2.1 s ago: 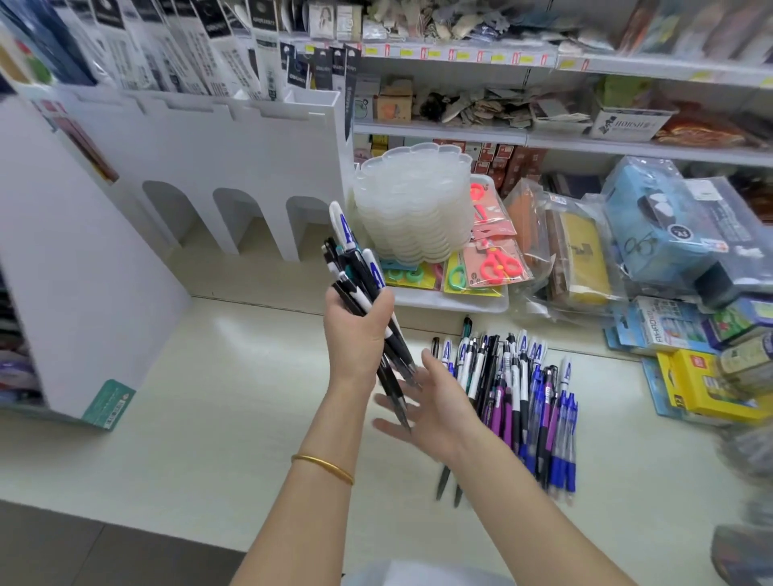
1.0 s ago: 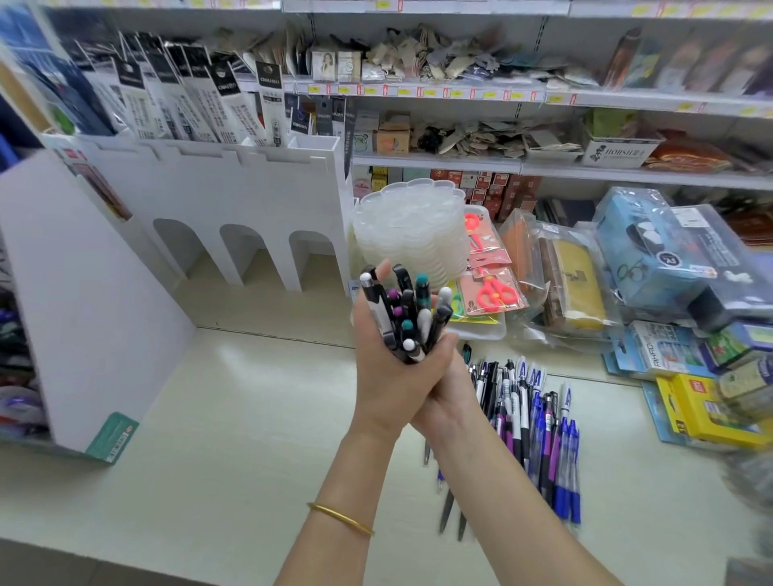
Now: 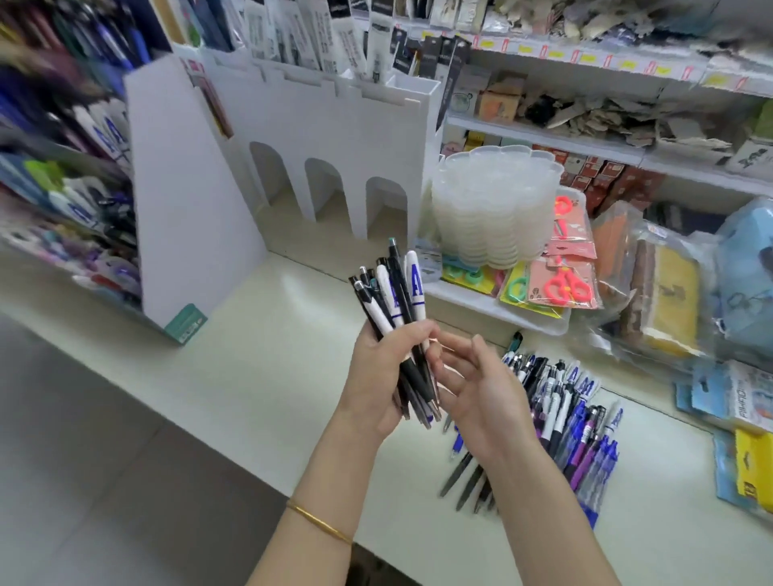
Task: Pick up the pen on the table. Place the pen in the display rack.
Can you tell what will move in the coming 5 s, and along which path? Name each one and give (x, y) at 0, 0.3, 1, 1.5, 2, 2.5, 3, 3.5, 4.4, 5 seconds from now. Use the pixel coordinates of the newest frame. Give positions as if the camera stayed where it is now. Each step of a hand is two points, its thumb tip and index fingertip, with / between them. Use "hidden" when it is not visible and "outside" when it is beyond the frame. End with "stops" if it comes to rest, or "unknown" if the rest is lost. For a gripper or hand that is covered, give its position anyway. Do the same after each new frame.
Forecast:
bunch of assorted pens: (399, 332) (328, 371) outside outside outside outside outside outside outside outside
white pen with blue clip: (418, 308) (351, 343) outside hidden hidden hidden hidden hidden hidden outside
white pen with blue clip: (393, 308) (321, 347) hidden hidden hidden hidden hidden hidden hidden outside
left hand: (436, 322)/(431, 319) (361, 360)/(376, 348) outside outside outside outside outside outside outside outside
right hand: (471, 335)/(432, 336) (405, 342)/(384, 343) outside outside outside outside outside outside outside outside

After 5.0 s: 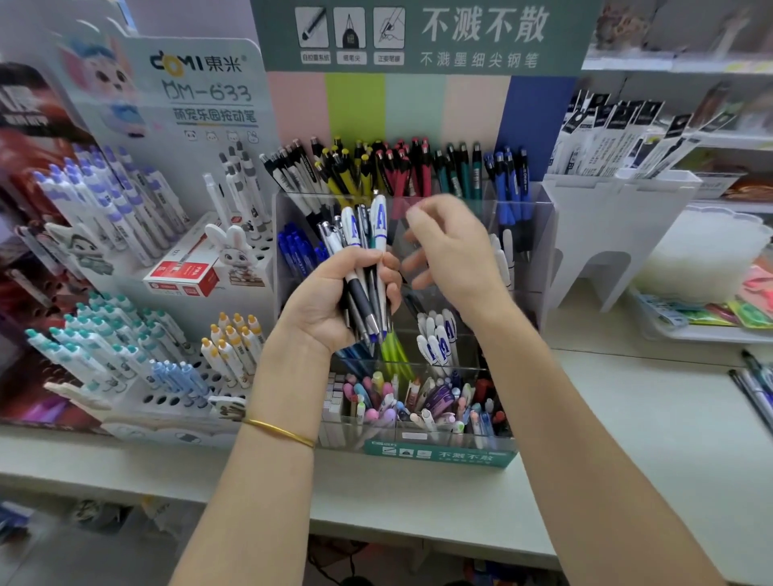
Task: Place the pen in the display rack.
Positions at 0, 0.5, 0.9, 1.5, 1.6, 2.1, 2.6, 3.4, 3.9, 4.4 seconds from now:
bunch of assorted pens: (360, 275) (357, 258) (351, 244) (353, 245) (335, 238) (257, 247) (224, 239) (319, 276) (307, 276) (319, 278)
purple pen with black grip: hidden hidden hidden hidden hidden (333, 276) (418, 269) (396, 255) (396, 258) (360, 261)
white pen with blue clip: (380, 248) (370, 233) (363, 218) (375, 216) (346, 209) (254, 223) (209, 215) (337, 241) (323, 247) (352, 256)
white pen with blue clip: (355, 248) (342, 235) (335, 221) (345, 225) (319, 223) (232, 240) (193, 234) (308, 247) (297, 248) (326, 262)
left hand: (393, 255)/(394, 250) (378, 232)/(378, 229) (377, 227)/(375, 229) (391, 237)/(395, 238) (372, 227)/(371, 220) (274, 215)/(273, 215) (246, 208)/(239, 214) (357, 260)/(354, 254) (347, 261)/(347, 257) (363, 255)/(364, 246)
right hand: (413, 204)/(406, 216) (386, 340)/(386, 328) (382, 331)/(380, 320) (383, 314)/(379, 314) (385, 306)/(382, 309) (398, 283)/(394, 293) (444, 255)/(424, 256) (425, 233)/(402, 242) (430, 229)/(406, 230) (387, 291)/(391, 280)

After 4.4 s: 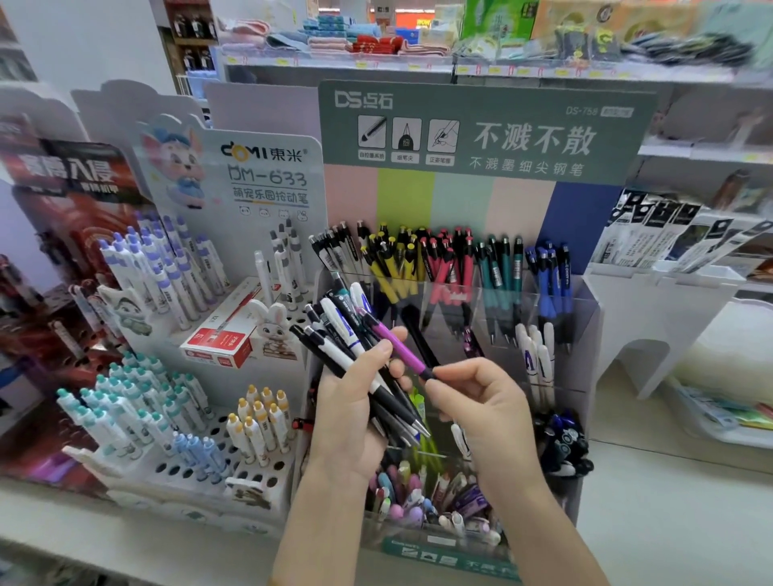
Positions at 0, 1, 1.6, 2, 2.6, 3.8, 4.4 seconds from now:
bunch of assorted pens: (360, 369) (407, 371) (432, 421) (409, 418) (409, 395) (407, 398) (439, 395)
purple pen with black grip: (401, 350) (512, 336) (500, 361) (574, 283) (489, 330) (486, 349) (486, 349)
purple pen with black grip: hidden (417, 347) (448, 405) (508, 334) (482, 326) (476, 352) (476, 352)
white pen with blue clip: (401, 355) (443, 364) (467, 431) (440, 406) (434, 377) (505, 348) (501, 387)
white pen with blue clip: (375, 359) (416, 377) (428, 406) (416, 398) (410, 381) (414, 374) (459, 377)
teal pen with black grip: hidden (445, 347) (464, 407) (434, 380) hidden (422, 359) hidden
pair of white pens with black grips: hidden hidden hidden (392, 415) (391, 399) (395, 392) (437, 401)
left hand: (409, 350)/(407, 336) (423, 396)/(430, 374) (450, 470)/(476, 447) (439, 450)/(457, 416) (444, 412)/(442, 397) (443, 395)/(442, 384) (481, 402)/(471, 381)
right hand: (428, 385)/(434, 375) (466, 352)/(441, 326) (453, 399)/(454, 386) (531, 303)/(528, 289) (488, 335)/(483, 319) (508, 311)/(516, 319) (450, 365)/(465, 363)

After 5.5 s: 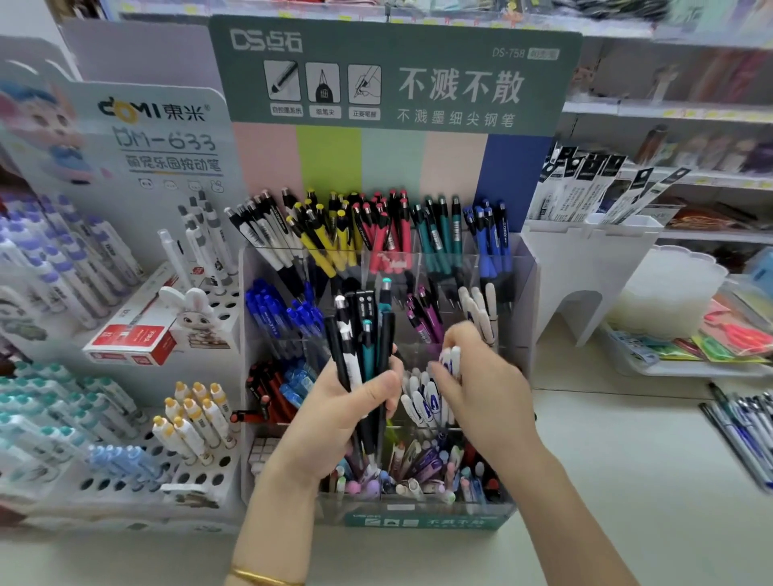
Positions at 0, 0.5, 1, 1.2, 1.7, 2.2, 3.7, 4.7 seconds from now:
bunch of assorted pens: (365, 369) (366, 362) (369, 368) (370, 368) (359, 370) (370, 364) (392, 313) (365, 343)
white pen with blue clip: (454, 381) (441, 391) stops
white pen with blue clip: (444, 384) (427, 394) stops
teal pen with black grip: (384, 332) (391, 334) (407, 333) (407, 335) (456, 291) (427, 330) (435, 212) (436, 233)
teal pen with black grip: (367, 350) (371, 350) (380, 349) (378, 349) (366, 351) (387, 355) (428, 218) (425, 232)
pair of white pens with black grips: (351, 362) (353, 368) (361, 362) (360, 356) (350, 358) (370, 349) (381, 309) (360, 337)
left hand: (401, 371)/(401, 371) (404, 374)/(396, 390) (408, 375)/(415, 377) (405, 364)/(418, 357) (396, 370)/(393, 377) (413, 359)/(413, 349) (428, 316)/(440, 294) (406, 339)/(409, 331)
right hand: (432, 353)/(452, 350) (436, 341)/(440, 335) (407, 280)/(399, 305) (412, 279)/(406, 301) (423, 272)/(433, 284) (386, 339)/(390, 328) (422, 191)/(444, 186) (458, 245)/(446, 194)

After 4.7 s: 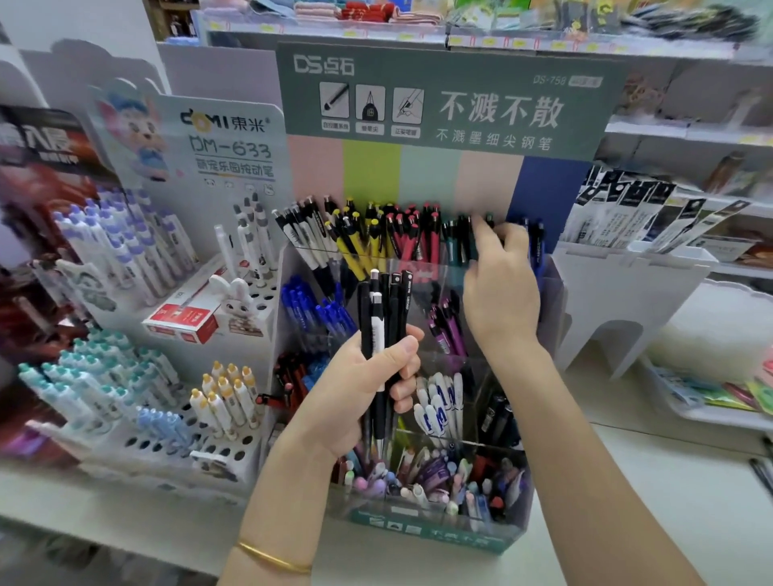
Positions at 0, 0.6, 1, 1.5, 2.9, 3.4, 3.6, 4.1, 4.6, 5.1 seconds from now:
bunch of assorted pens: (382, 344) (299, 329) (276, 315) (292, 293) (321, 286) (302, 285) (311, 282) (268, 262) (238, 259) (221, 253)
pair of white pens with black grips: (378, 338) (306, 325) (283, 306) (297, 277) (329, 296) (324, 305) (331, 304) (360, 248) (313, 233) (315, 239)
left hand: (420, 344)/(426, 338) (328, 338)/(334, 346) (295, 331)/(317, 332) (315, 292)/(323, 294) (339, 304)/(346, 303) (306, 275)/(335, 318) (317, 277)/(347, 307) (285, 260)/(280, 273) (254, 260)/(260, 263) (239, 250)/(243, 251)
right hand: (485, 261)/(477, 211) (292, 303)/(301, 276) (270, 252)/(286, 259) (327, 241)/(329, 231) (328, 260)/(333, 199) (334, 252)/(329, 235) (338, 249)/(338, 228) (390, 211)/(389, 195) (301, 188)/(306, 173) (273, 228)/(337, 221)

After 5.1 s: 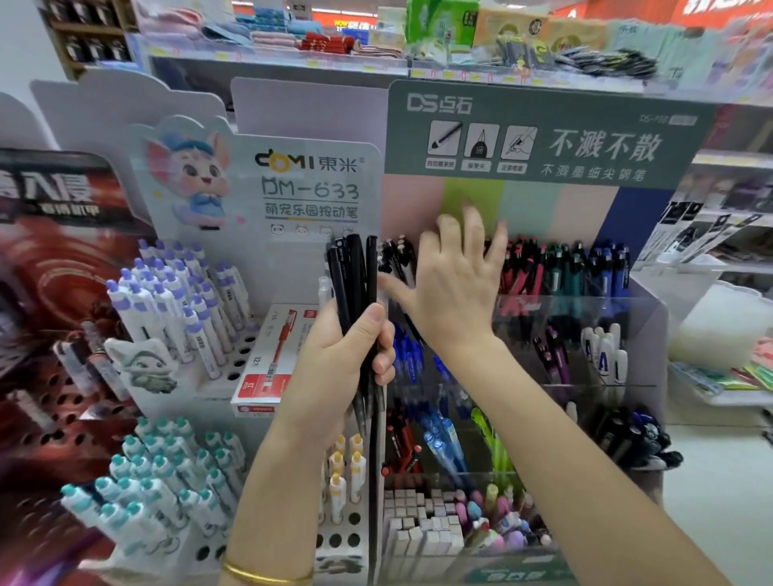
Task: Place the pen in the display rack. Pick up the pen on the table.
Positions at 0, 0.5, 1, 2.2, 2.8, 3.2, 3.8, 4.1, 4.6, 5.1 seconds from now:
bunch of assorted pens: (356, 312) (407, 317) (595, 387) (497, 346) (498, 344) (498, 344) hidden hidden hidden hidden
left hand: (380, 306)/(385, 307) (430, 330)/(430, 332) (615, 438)/(619, 430) (486, 371)/(488, 371) (503, 379)/(504, 384) (686, 423)/(688, 429) outside outside outside outside/(763, 422)
right hand: (380, 275)/(432, 260) (448, 241)/(450, 224) (573, 371)/(570, 387) (480, 353)/(508, 339) (483, 354)/(520, 324) (698, 419)/(710, 396) outside outside outside outside

